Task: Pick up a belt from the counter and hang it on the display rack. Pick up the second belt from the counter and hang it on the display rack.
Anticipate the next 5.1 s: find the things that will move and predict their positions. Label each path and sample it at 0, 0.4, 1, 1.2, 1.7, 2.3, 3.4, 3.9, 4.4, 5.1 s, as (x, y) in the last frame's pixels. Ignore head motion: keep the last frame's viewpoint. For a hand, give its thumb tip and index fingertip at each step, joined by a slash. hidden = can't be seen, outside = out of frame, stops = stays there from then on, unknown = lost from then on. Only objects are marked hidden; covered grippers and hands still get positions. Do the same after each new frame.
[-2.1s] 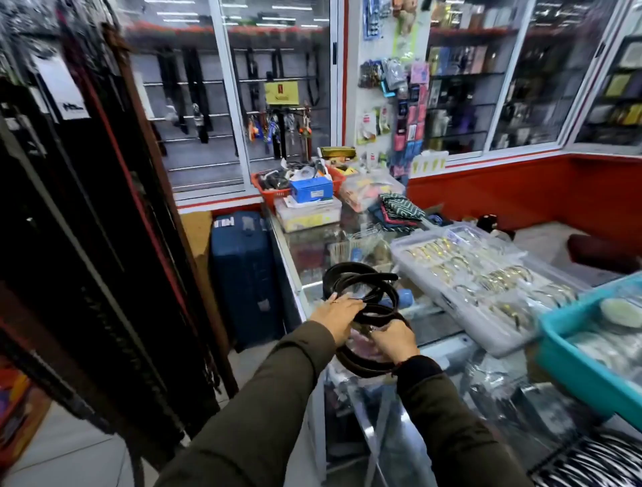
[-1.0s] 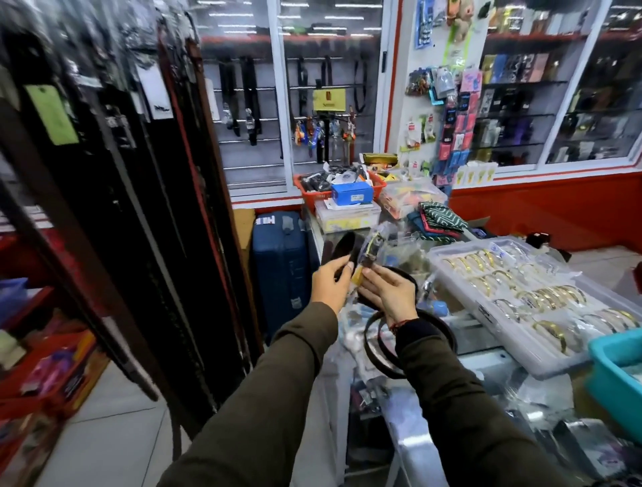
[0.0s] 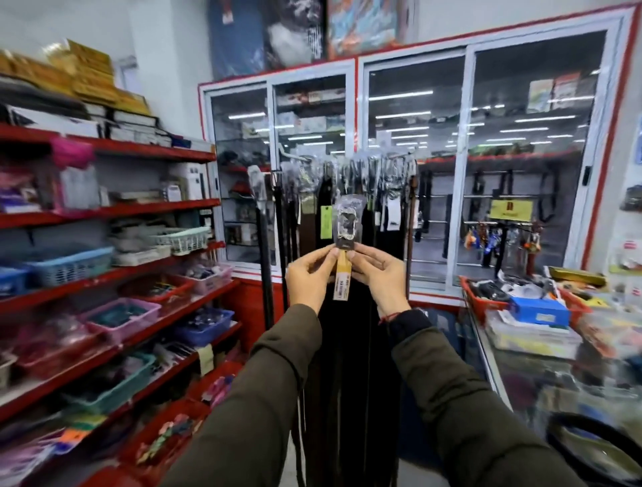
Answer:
dark belt with silver buckle and barcode tag: (341, 356) (286, 288) (286, 289) (294, 294) (297, 299) (297, 299) (297, 299) (297, 299) (297, 299) hidden
black belt with yellow and white tag: outside outside outside outside outside outside (596, 441) (445, 405) (359, 357) (294, 289)
left hand: (334, 254)/(334, 250) (287, 173)/(286, 181) (287, 178)/(288, 193) (287, 198)/(287, 191) (368, 308)/(362, 277) (552, 479)/(552, 440) (596, 457)/(595, 438) (441, 339)/(422, 312) (354, 253)/(352, 246) (277, 182)/(279, 186)
right hand: (350, 256)/(351, 247) (297, 184)/(300, 179) (298, 187)/(295, 189) (309, 206)/(306, 200) (394, 302)/(403, 276) outside (619, 456)/(624, 440) (455, 335)/(458, 314) (366, 254)/(364, 241) (291, 191)/(294, 184)

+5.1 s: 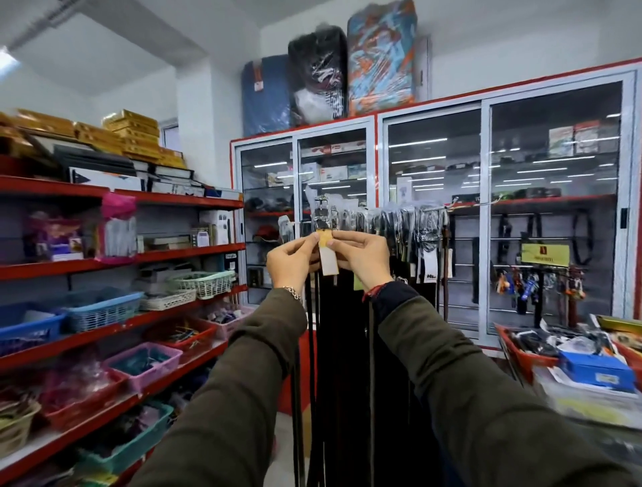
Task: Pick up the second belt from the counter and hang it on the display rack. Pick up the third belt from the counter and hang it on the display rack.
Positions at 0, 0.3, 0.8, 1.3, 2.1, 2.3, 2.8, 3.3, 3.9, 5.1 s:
black belt with plastic-wrapped tagged buckle: outside outside outside outside outside outside outside outside (463, 386) (442, 324)
left hand: (316, 237)/(317, 241) (319, 248)/(320, 251) (364, 320)/(361, 286) (510, 463)/(506, 423) outside outside outside (497, 439)/(490, 424) (452, 306)/(445, 298) (445, 262)/(434, 224)
right hand: (330, 246)/(332, 239) (331, 255)/(334, 247) (395, 316)/(398, 291) (573, 480)/(616, 472) outside outside outside (513, 437)/(513, 418) (470, 305)/(472, 289) (454, 264)/(463, 228)

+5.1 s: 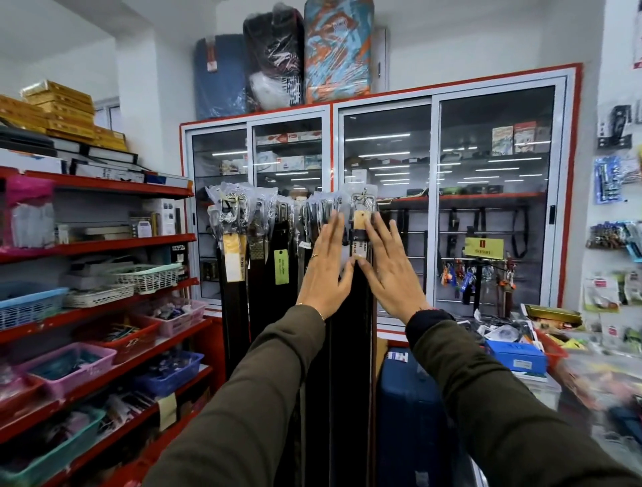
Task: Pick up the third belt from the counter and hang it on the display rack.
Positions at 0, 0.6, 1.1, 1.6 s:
left hand: (352, 255)/(340, 215) (334, 257)/(332, 222) (217, 249)/(209, 214) (243, 261)/(241, 228)
right hand: (361, 258)/(371, 220) (352, 254)/(360, 221) (242, 258)/(247, 222) (251, 258)/(256, 228)

